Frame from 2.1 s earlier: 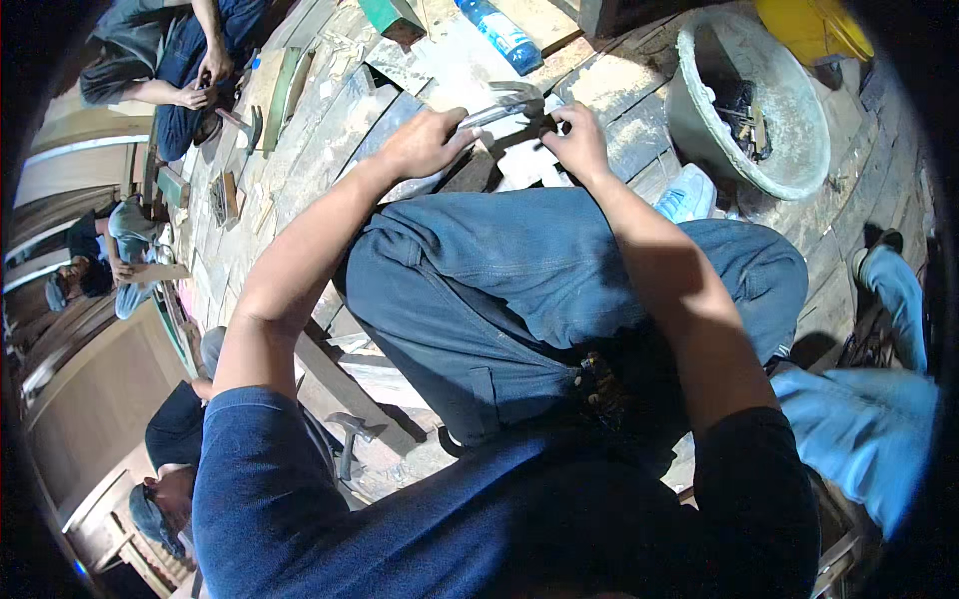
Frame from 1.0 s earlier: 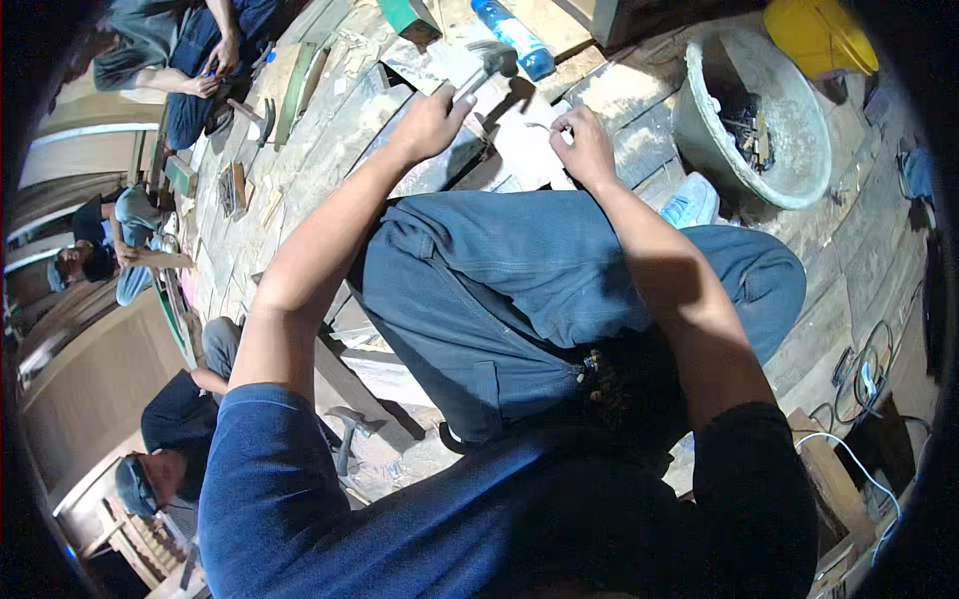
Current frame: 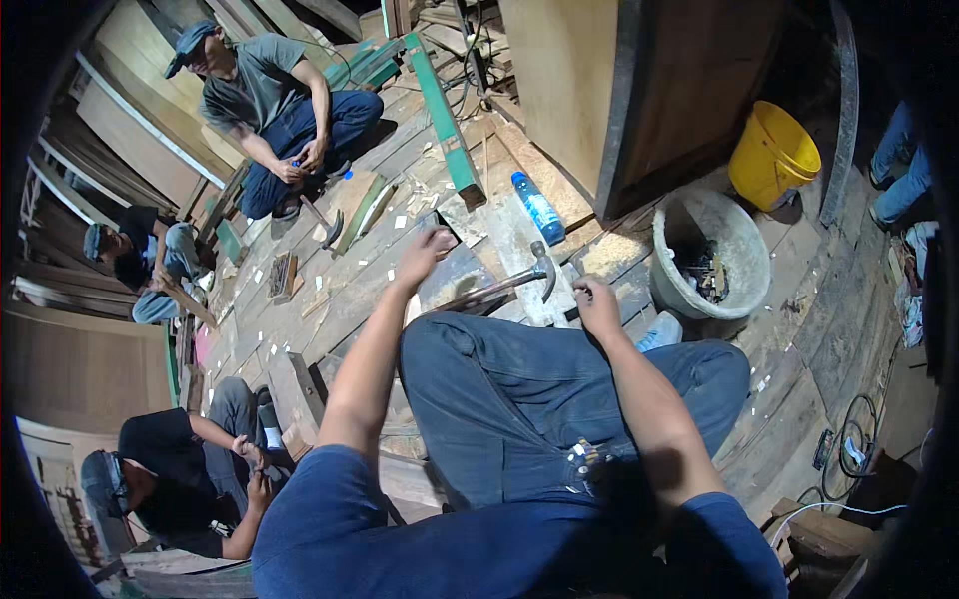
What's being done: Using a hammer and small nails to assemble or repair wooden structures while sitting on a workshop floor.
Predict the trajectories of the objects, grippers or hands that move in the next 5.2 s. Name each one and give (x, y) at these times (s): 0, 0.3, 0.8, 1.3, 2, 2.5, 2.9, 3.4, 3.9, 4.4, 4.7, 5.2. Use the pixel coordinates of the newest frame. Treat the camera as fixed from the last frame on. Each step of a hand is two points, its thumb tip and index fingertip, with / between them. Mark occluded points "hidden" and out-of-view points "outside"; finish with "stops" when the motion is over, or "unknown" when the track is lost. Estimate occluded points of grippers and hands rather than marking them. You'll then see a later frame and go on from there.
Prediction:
small bent nail: (574, 289) (553, 273) (573, 269) (579, 265) (578, 273) (545, 255) (523, 357) (443, 296) (442, 291) (542, 309) (617, 323) (701, 262)
left hand: (433, 236)/(437, 233) (397, 392)/(416, 394) unknown
right hand: (573, 287)/(569, 280) (562, 276)/(559, 270) (578, 274)/(576, 267) (581, 272)/(580, 267) (581, 273)/(579, 270) (550, 262)/(548, 250) (546, 372)/(544, 358) (759, 370)/(744, 362) (755, 380)/(737, 376) (745, 352)/(746, 332) (628, 336)/(625, 301) (705, 264)/(693, 247)

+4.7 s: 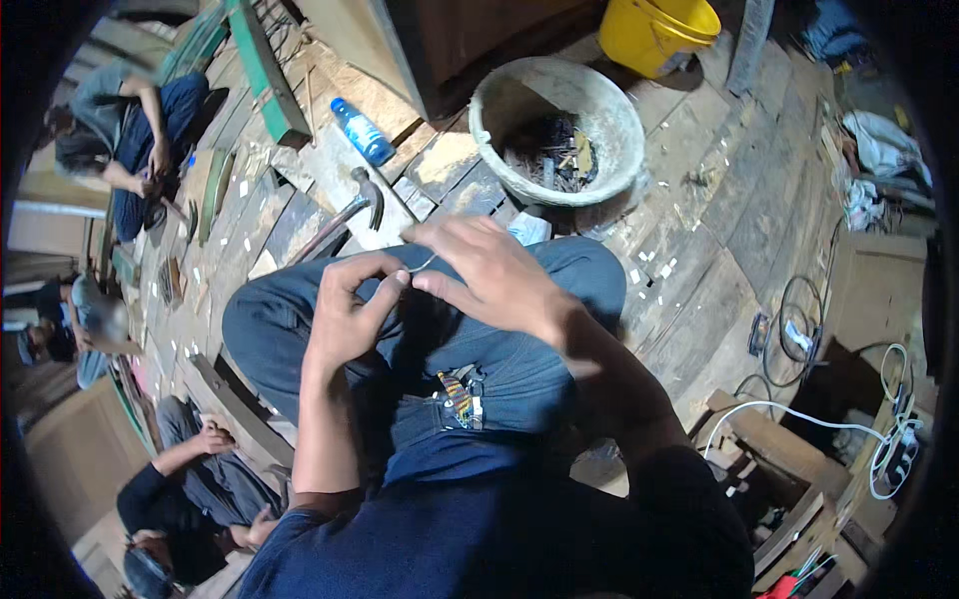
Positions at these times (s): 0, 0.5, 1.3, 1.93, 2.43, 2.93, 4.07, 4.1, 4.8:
claw hammer: (339, 220) (345, 216) (350, 214) (349, 212) (360, 215) (357, 207) (325, 277) (325, 277) (356, 207)
small bent nail: (420, 267) (573, 154) hidden hidden hidden hidden hidden hidden hidden
left hand: (393, 275)/(391, 282) (340, 224)/(332, 217) (350, 233)/(345, 228) (352, 229)/(347, 225) (368, 233)/(363, 225) (359, 206)/(360, 202) (270, 248)/(273, 223) (265, 248)/(268, 224) (344, 190)/(336, 184)
right hand: (430, 283)/(422, 241) (578, 156)/(562, 137) (542, 168)/(546, 162) (517, 162)/(521, 156) (534, 146)/(541, 136) (559, 461)/(552, 445) (538, 490)/(541, 478) (537, 493)/(543, 484) (472, 320)/(476, 305)

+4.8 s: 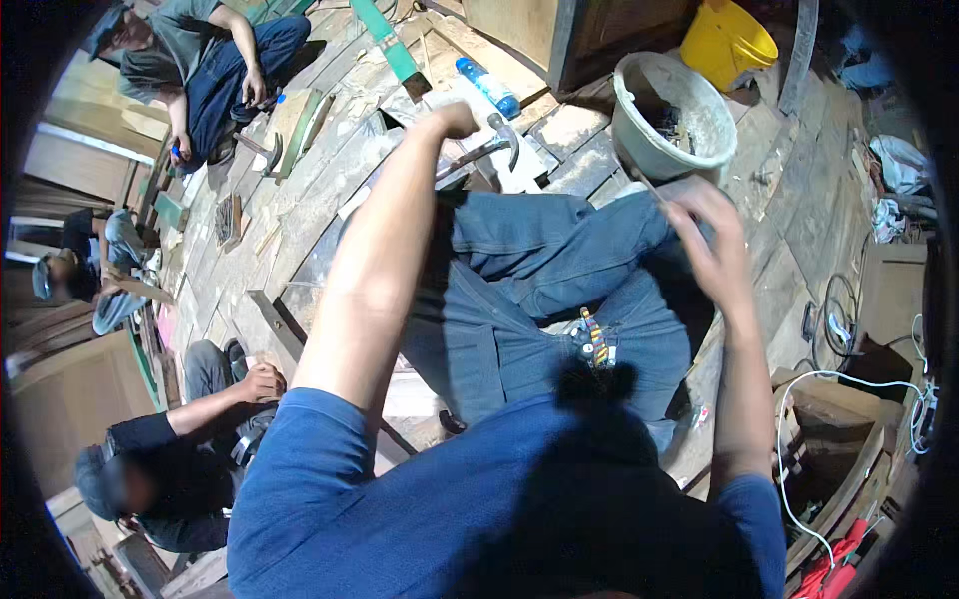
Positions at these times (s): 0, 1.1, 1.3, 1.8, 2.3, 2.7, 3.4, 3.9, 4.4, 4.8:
claw hammer: (477, 154) (455, 127) (458, 140) (454, 132) (454, 155) (459, 166) (454, 153) (457, 173) (462, 179) (438, 129)
long bent nail: (652, 189) (507, 150) (512, 155) (499, 149) (508, 156) (511, 156) (503, 153) (514, 158) (514, 161) hidden
left hand: (472, 133)/(460, 129) (448, 138)/(436, 156) (451, 153)/(434, 170) (445, 146)/(428, 169) (442, 168)/(426, 178) (445, 176)/(435, 176) (441, 167)/(432, 171) (445, 179)/(434, 182) (447, 181)/(437, 185) (426, 146)/(419, 156)
right hand: (669, 211)/(668, 203) (520, 157)/(522, 154) (523, 157)/(523, 156) (515, 154)/(518, 153) (517, 160)/(518, 157) (518, 160)/(519, 157) (516, 159)/(517, 158) (515, 162)/(518, 158) (516, 162)/(517, 158) (620, 39)/(592, 29)

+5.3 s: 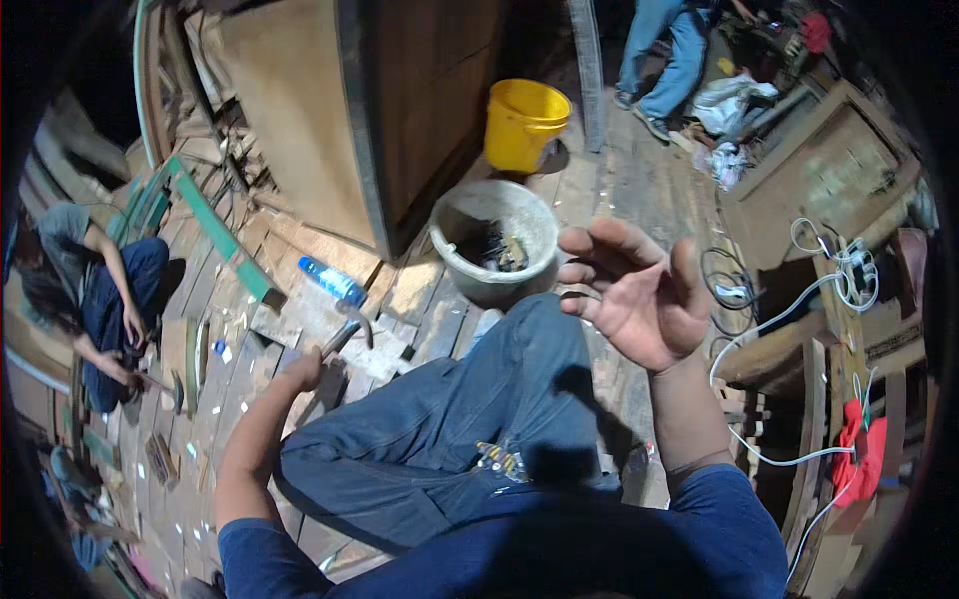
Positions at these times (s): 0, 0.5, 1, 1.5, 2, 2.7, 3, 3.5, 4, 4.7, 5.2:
claw hammer: (336, 343) (341, 331) (338, 333) (301, 325) (318, 324) (302, 329) (318, 333) (312, 351) (317, 357) (314, 353) (308, 352)
left hand: (325, 364)/(317, 357) (337, 352)/(329, 353) (343, 347)/(332, 354) (314, 334)/(301, 349) (322, 343)/(313, 353) (316, 343)/(301, 356) (313, 353)/(311, 363) (309, 370)/(310, 387) (315, 374)/(313, 382) (315, 370)/(312, 386) (310, 367)/(309, 384)
right hand: (693, 242)/(593, 217) (625, 247)/(602, 257) (561, 239)/(544, 269) (403, 325)/(400, 317) (392, 330)/(391, 320) (385, 324)/(379, 319) (387, 330)/(384, 325) (384, 333)/(380, 327) (388, 336)/(379, 329) (384, 332)/(383, 326) (386, 325)/(380, 316)

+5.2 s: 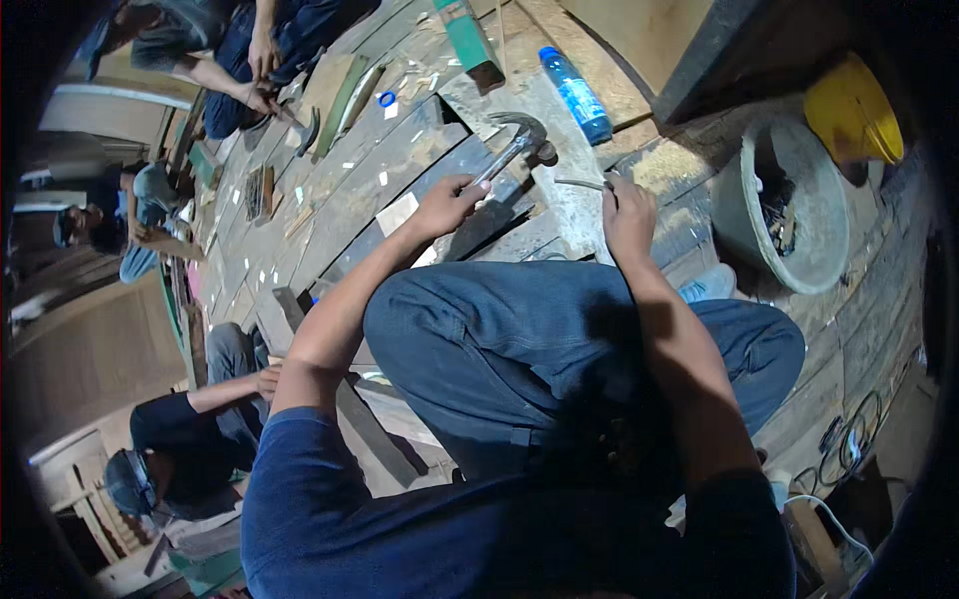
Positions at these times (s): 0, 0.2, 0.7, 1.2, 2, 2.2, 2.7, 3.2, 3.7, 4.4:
claw hammer: (498, 165) (493, 161) (514, 187) (518, 185) (523, 192) (513, 170) (508, 163) (554, 174) (539, 180) (542, 187)
long bent nail: (580, 183) (574, 183) (589, 186) (588, 185) (598, 186) (595, 183) (638, 155) hidden hidden hidden
left hand: (490, 184)/(478, 200) (490, 183)/(478, 202) (508, 201)/(496, 204) (508, 202)/(495, 198) (506, 207)/(488, 205) (502, 189)/(485, 188) (504, 174)/(481, 172) (521, 189)/(505, 185) (533, 202)/(518, 193) (542, 213)/(525, 197)
right hand: (610, 193)/(609, 179) (605, 192)/(608, 177) (606, 191)/(606, 176) (607, 188)/(608, 175) (603, 190)/(605, 177) (602, 189)/(604, 175) (654, 151)/(657, 143) (808, 335)/(800, 325) (788, 369)/(765, 352) (755, 428)/(737, 412)

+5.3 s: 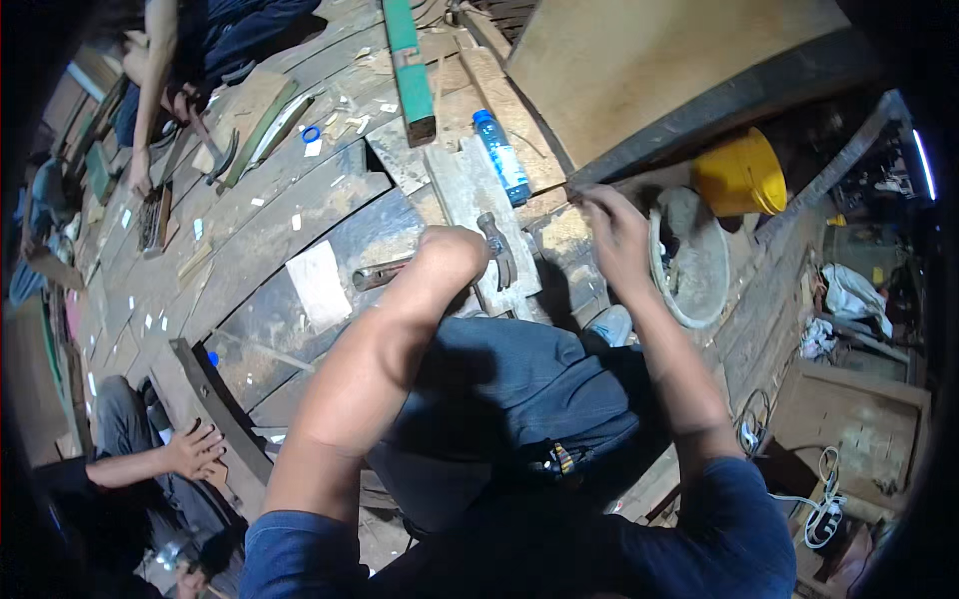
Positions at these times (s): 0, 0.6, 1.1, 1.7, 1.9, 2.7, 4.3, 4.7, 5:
claw hammer: (457, 258) (448, 260) (444, 239) (440, 187) (450, 202) (476, 222) (463, 244) (465, 243) (466, 218)
long bent nail: hidden (539, 158) (595, 232) (511, 241) (507, 241) (508, 249) (506, 251) (505, 249) (500, 244)
left hand: (459, 276)/(458, 269) (474, 269)/(475, 264) (466, 262)/(470, 251) (452, 210)/(430, 213) (453, 223)/(435, 226) (466, 240)/(439, 251) (461, 255)/(432, 258) (466, 253)/(435, 257) (461, 235)/(433, 241)
right hand: (593, 211)/(588, 198) (558, 166)/(562, 161) (610, 249)/(602, 247) (532, 253)/(532, 247) (517, 257)/(518, 251) (513, 253)/(519, 247) stops

